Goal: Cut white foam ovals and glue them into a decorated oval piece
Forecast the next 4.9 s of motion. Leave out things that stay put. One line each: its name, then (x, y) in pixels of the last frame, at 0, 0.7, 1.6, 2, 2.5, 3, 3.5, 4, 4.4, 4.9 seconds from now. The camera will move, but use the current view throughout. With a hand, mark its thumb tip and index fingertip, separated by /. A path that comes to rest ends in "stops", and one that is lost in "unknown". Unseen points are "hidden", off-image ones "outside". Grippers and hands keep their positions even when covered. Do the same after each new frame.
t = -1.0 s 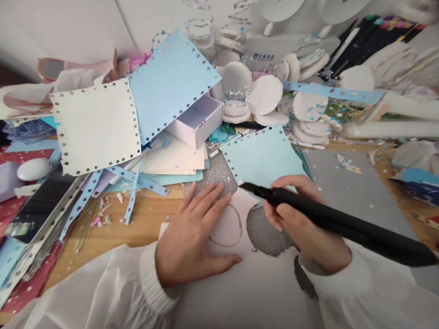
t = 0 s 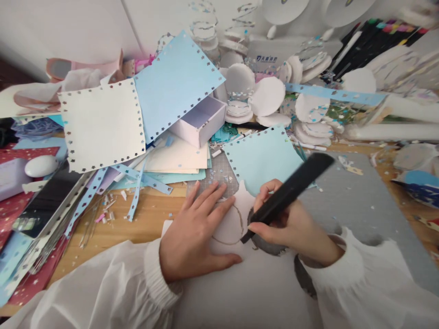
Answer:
black utility knife: (286, 195) (278, 191) (320, 193) (329, 234) (330, 265) (322, 277) (329, 258) (331, 256) (317, 276) (302, 289)
right hand: (249, 223)/(264, 202) (249, 220)/(256, 206) (274, 194)/(292, 204) (260, 233)/(250, 232) (254, 247)/(244, 248) (252, 256)/(251, 254) (256, 246)/(259, 251) (263, 228)/(257, 236) (239, 245)/(238, 252) (243, 257)/(240, 265)

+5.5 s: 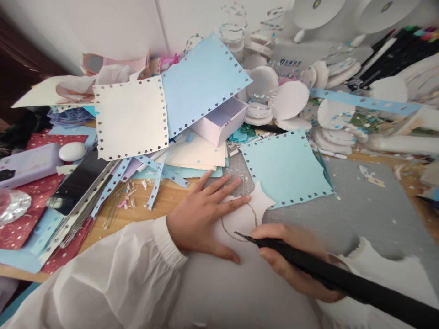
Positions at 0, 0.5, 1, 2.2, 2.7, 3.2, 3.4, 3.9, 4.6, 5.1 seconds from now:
black utility knife: (336, 278) (307, 289) (317, 288) (291, 288) (271, 290) (317, 271) (339, 261) (305, 287) (282, 291) (369, 283)
left hand: (239, 263)/(251, 197) (240, 262)/(250, 197) (239, 262)/(251, 198) (232, 262)/(245, 199) (231, 260)/(246, 199) (232, 264)/(247, 200) (232, 262)/(244, 193) (232, 256)/(234, 185) (232, 255)/(233, 184) (234, 258)/(236, 190)
right hand: (266, 245)/(258, 238) (250, 251)/(245, 253) (256, 253)/(249, 255) (241, 242)/(247, 256) (235, 246)/(237, 259) unknown

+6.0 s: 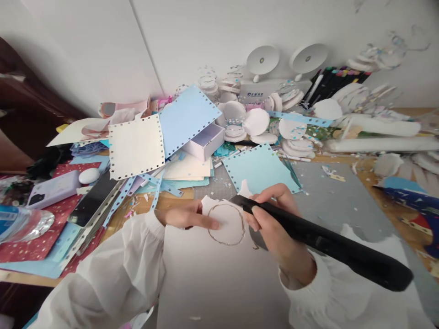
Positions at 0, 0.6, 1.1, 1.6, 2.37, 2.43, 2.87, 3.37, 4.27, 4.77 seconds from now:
black utility knife: (312, 236) (307, 238) (290, 261) (275, 242) (271, 244) (273, 244) (291, 227) (308, 210) (290, 216) (289, 214)
white foam sheet with cutouts: (264, 288) (262, 288) (258, 289) (253, 289) (254, 288) (253, 288) (257, 289) (258, 281) stops
left hand: (223, 229)/(222, 229) (222, 231)/(214, 231) (221, 227)/(214, 233) (219, 230)/(208, 232) (217, 230)/(210, 234) (218, 230)/(212, 234) (220, 232)/(220, 237) (217, 226)/(216, 225) (217, 228)/(219, 224) (218, 226)/(216, 226)
right hand: (254, 208)/(261, 206) (252, 211)/(260, 209) (235, 211)/(240, 210) (226, 207)/(228, 209) (228, 213)/(232, 217) (229, 212)/(233, 217) (236, 209)/(237, 209) (258, 187)/(263, 180) (245, 205)/(245, 187) (251, 193)/(250, 180)

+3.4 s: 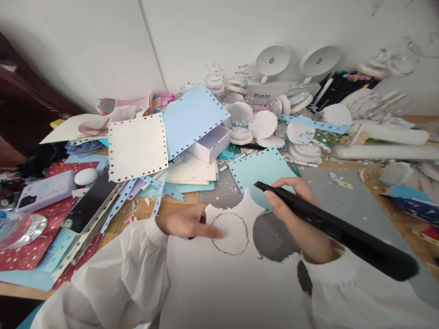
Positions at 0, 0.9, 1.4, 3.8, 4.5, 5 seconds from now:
black utility knife: (328, 224) (308, 232) (306, 228) (295, 281) (306, 283) (303, 287)
white foam sheet with cutouts: (271, 298) (274, 294) (272, 295) (271, 289) (272, 292) (272, 294)
left hand: (227, 237)/(224, 235) (227, 240)/(228, 235) (227, 237)/(223, 235) (228, 234)/(212, 233) (229, 234)/(212, 234) (227, 235)/(207, 232)
right hand: (270, 195)/(276, 188) (257, 215)/(257, 195) (263, 201)/(261, 187) (265, 246)/(256, 238) (279, 246)/(268, 244) (269, 251)/(258, 244)

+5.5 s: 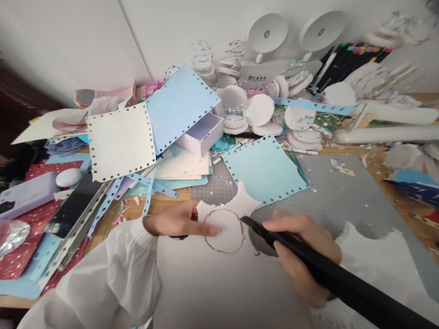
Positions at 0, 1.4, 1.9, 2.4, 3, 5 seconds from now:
black utility knife: (321, 269) (266, 202) (266, 202) (266, 202) (266, 202) (290, 220)
white foam sheet with cutouts: (267, 295) (268, 299) (265, 305) (268, 304) (263, 303) outside
left hand: (219, 234)/(198, 231) (215, 236)/(185, 232) (211, 255)/(192, 239) (214, 241)/(190, 233) (217, 244)/(195, 236) (180, 271)/(180, 229)
right hand: (281, 236)/(270, 234) (289, 185)/(270, 168) unknown

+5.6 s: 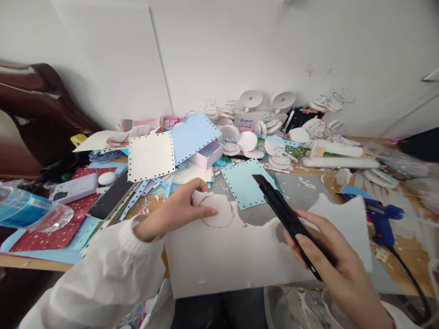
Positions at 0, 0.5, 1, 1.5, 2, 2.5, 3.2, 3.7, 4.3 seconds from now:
black utility knife: (288, 220) (268, 206) (254, 195) (242, 186) (245, 193) (248, 192) (247, 191) (258, 184) (265, 214)
white foam sheet with cutouts: (264, 251) (250, 226) (251, 224) (266, 251) (262, 247) (263, 248) (265, 250) (263, 246) (253, 236)
left hand: (218, 211)/(207, 199) (203, 206)/(199, 195) (210, 194)/(199, 185) (226, 222)/(230, 216) (228, 221)/(234, 222) (229, 221)/(235, 222) (227, 221)/(230, 225) (226, 216)/(224, 217) (218, 206)/(221, 207)

